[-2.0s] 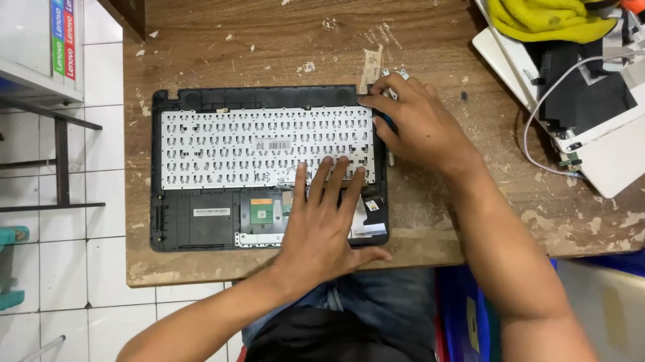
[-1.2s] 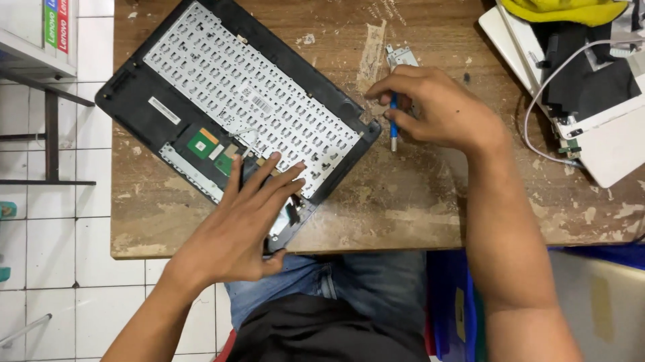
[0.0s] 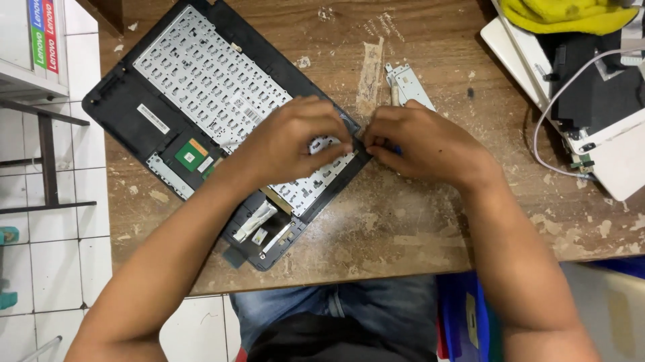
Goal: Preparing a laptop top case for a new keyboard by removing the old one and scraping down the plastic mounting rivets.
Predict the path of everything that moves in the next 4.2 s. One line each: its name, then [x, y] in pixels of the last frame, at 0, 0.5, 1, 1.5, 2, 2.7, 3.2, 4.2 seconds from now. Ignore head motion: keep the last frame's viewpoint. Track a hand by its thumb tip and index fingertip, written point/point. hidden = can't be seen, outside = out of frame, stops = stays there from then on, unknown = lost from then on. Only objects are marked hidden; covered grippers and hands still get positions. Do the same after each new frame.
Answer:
blue-handled craft knife: [396, 131] [396, 124] [393, 135] [385, 125] [408, 123] [396, 172] [392, 162] [370, 155]
left hand: [352, 150]/[349, 145] [351, 181]/[349, 150] [355, 184]/[349, 148] [352, 175]/[345, 146] [348, 177]/[342, 145] [342, 169]/[347, 146] [341, 169]/[344, 144] [339, 164]/[329, 143]
right hand: [371, 152]/[368, 151] [374, 149]/[368, 149] [390, 132]/[394, 121] [389, 146]/[391, 129] [408, 140]/[398, 140] [388, 169]/[369, 155] [376, 169]/[365, 156] [355, 162]/[357, 160]

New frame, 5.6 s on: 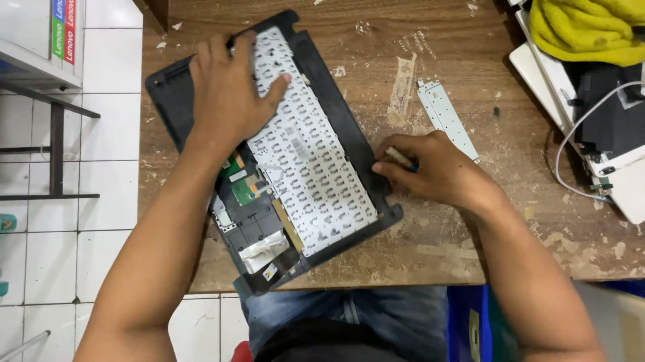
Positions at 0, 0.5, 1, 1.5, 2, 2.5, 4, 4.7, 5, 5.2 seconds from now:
black laptop top case: [274, 153] [301, 176] stops
silver-backed laptop keyboard: [300, 143] [327, 176] [325, 175] [323, 175] [325, 174] [324, 175] [324, 173] [325, 175] [323, 172] [324, 170]
blue-handled craft knife: [411, 165] [409, 123] [399, 118] [405, 116] [402, 119] [410, 112] [392, 148] [394, 152] [403, 144] [402, 145]
left hand: [286, 74]/[251, 35] [338, 126]/[336, 83] [350, 139]/[357, 118] [351, 138]/[357, 116] [350, 141]/[362, 124] [340, 124]/[346, 109] [290, 171]/[262, 177] [286, 174]/[268, 186] [280, 160]/[259, 164] [294, 118]/[274, 84]
right hand: [378, 169]/[378, 167] [395, 124]/[391, 119] [380, 123]/[376, 112] [376, 121]/[373, 113] [377, 125]/[371, 114] [390, 115]/[387, 102] [367, 155]/[364, 148] [363, 162]/[361, 151] [368, 147]/[367, 145] [367, 154]/[368, 147]

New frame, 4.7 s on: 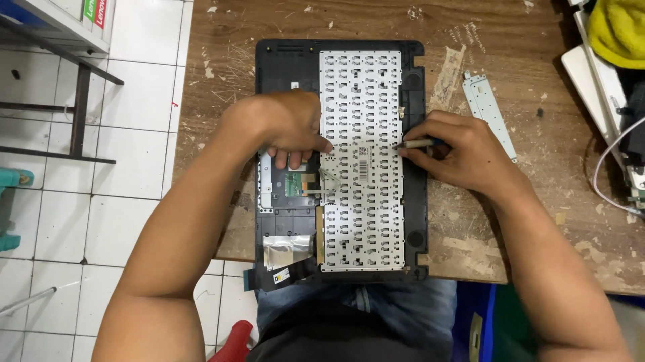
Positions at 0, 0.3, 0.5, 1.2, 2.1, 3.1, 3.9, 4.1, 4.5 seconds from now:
black laptop top case: [341, 161] [340, 158] [340, 156] [329, 133] [329, 153] [330, 145] [324, 151] [322, 142] [326, 105]
silver-backed laptop keyboard: [362, 160] [360, 157] [360, 155] [352, 121] [338, 136] [338, 131] [334, 134] [335, 126] [345, 92]
blue-handled craft knife: [435, 144] [447, 140] [447, 141] [465, 147] [483, 130] [484, 118] [478, 123] [473, 123] [466, 120]
left hand: [324, 154]/[304, 165] [318, 140]/[296, 142] [336, 99]/[322, 62] [316, 64]/[290, 22] [413, 194]/[421, 155] [420, 218]/[437, 168] [417, 282]/[437, 230] [400, 286]/[449, 231] [345, 258]/[429, 195]
right hand: [401, 150]/[401, 140] [408, 136]/[408, 134] [407, 143]/[409, 136] [413, 148]/[418, 139] [445, 128]/[450, 116] [454, 150]/[443, 156] [439, 153]/[442, 152] [439, 154]/[441, 152] [443, 150]/[443, 150]

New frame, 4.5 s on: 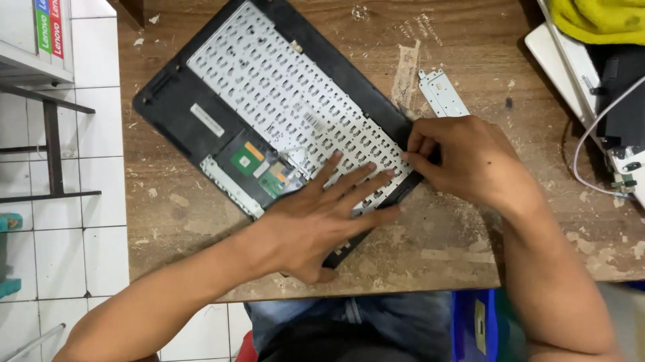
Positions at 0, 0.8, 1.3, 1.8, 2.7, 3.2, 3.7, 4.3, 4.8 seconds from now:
black laptop top case: [279, 126] [315, 75] stops
silver-backed laptop keyboard: [297, 109] [339, 66] [338, 64] [337, 67] [334, 66] stops
blue-handled craft knife: [423, 131] [436, 134] stops
left hand: [324, 281]/[399, 210] [268, 194]/[344, 159] [325, 179]/[327, 169] [318, 174]/[326, 172] [297, 180]/[335, 123] [282, 106]/[308, 100] [288, 146]/[293, 137] [301, 186]/[309, 160] [304, 179]/[300, 166]
right hand: [410, 157]/[410, 157] [383, 157]/[386, 156] [359, 167]/[359, 163] [349, 168]/[359, 168] [330, 176]/[330, 147] [336, 168]/[338, 151] [345, 154]/[343, 140] stops

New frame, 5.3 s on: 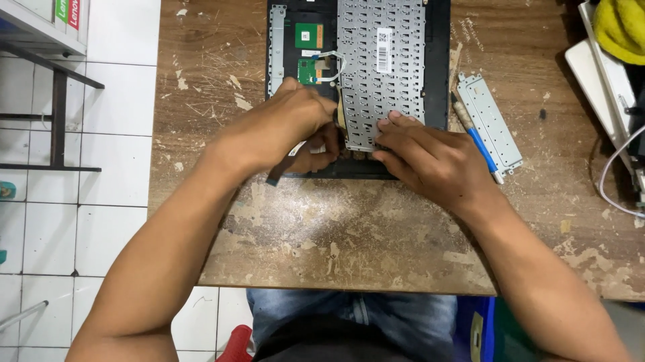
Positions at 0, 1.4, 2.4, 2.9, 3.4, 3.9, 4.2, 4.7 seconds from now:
left hand: [333, 166]/[319, 165] [325, 169]/[327, 158] [317, 181]/[315, 167] [319, 168]/[318, 160] [322, 109]/[307, 119] [314, 166]/[334, 146] [334, 143]/[334, 89] [321, 115]/[350, 96]
right hand: [377, 151]/[382, 139] [371, 154]/[376, 147] [372, 156]/[376, 150] [370, 160]/[375, 152] [359, 170]/[362, 161] [363, 181]/[338, 153] [351, 172]/[349, 136] [357, 176]/[394, 153]

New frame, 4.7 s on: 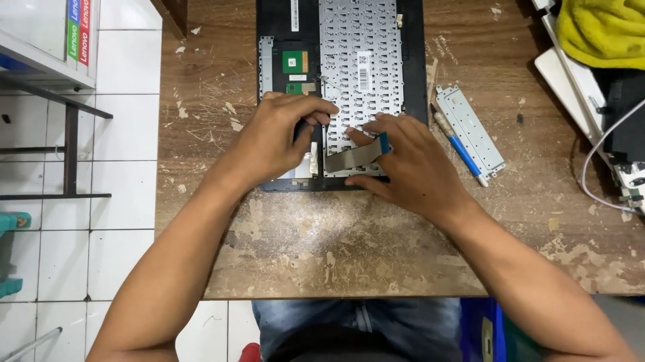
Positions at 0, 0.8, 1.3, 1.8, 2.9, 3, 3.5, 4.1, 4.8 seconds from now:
black laptop top case: [342, 74] [339, 78] [342, 81] [341, 79] [343, 77] [345, 81] [349, 132] [352, 140] [350, 144]
silver-backed laptop keyboard: [362, 72] [370, 69] [375, 70] [374, 69] [394, 60] [432, 60] [515, 94] [488, 104] [494, 113]
left hand: [311, 132]/[335, 114] [329, 127]/[318, 106] [327, 165]/[331, 149] [309, 158]/[308, 160] [317, 165]/[317, 151] [315, 161]/[323, 163] [352, 210]/[349, 218] [359, 221]/[371, 217] [371, 225]/[371, 218]
right hand: [348, 187]/[382, 163] [374, 160]/[380, 128] [384, 161]/[384, 126] [382, 165]/[384, 125] [421, 148]/[432, 144] [490, 134]/[485, 140] outside [556, 139]/[575, 134] [465, 152]/[462, 142]

